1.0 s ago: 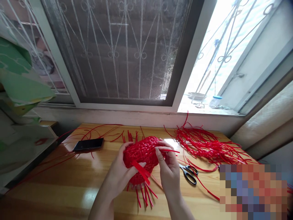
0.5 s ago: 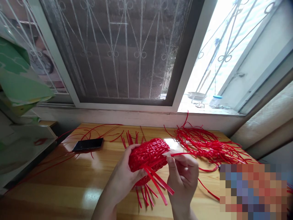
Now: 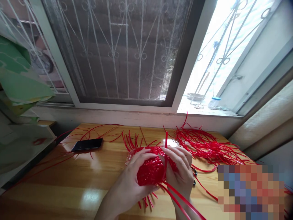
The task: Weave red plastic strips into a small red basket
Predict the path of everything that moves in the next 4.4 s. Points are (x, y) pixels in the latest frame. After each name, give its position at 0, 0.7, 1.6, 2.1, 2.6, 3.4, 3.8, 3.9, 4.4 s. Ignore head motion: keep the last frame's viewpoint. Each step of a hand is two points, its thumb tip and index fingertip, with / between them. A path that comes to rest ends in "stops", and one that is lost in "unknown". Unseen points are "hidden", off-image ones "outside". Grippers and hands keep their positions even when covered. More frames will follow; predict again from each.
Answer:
small red woven basket: (152, 166) (153, 161) (152, 159) (151, 157) (150, 158) (148, 157) stops
left hand: (159, 186)/(157, 156) (152, 176)/(152, 152) (154, 175)/(150, 152) (151, 168)/(146, 146) (141, 156)/(141, 142) (138, 151)/(140, 141) stops
right hand: (166, 158)/(161, 148) (167, 162)/(163, 162) (167, 166)/(160, 164) (165, 162)/(161, 159) (165, 158)/(166, 158) (157, 161)/(156, 162) (157, 164)/(152, 164) (156, 166)/(151, 165) (152, 160)/(147, 159)

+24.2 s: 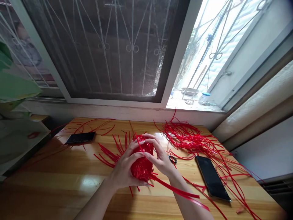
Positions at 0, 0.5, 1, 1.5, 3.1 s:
small red woven basket: (142, 159) (135, 159) (134, 159) (134, 158) (133, 158)
left hand: (149, 188)/(148, 155) (139, 167)/(139, 153) (138, 168)/(138, 152) (135, 168)/(134, 159) (135, 165)/(133, 160)
right hand: (144, 153)/(142, 143) (144, 150)/(133, 145) (138, 144)/(130, 143) (145, 142)/(138, 140) (137, 160)/(136, 161)

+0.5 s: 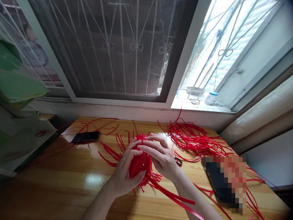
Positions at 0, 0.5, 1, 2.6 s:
left hand: (144, 169)/(144, 155) (143, 170)/(143, 154) (140, 170)/(139, 161) (141, 167)/(139, 162)
right hand: (150, 152)/(139, 147) (144, 146)/(135, 145) (151, 144)/(145, 142) (143, 162)/(142, 164)

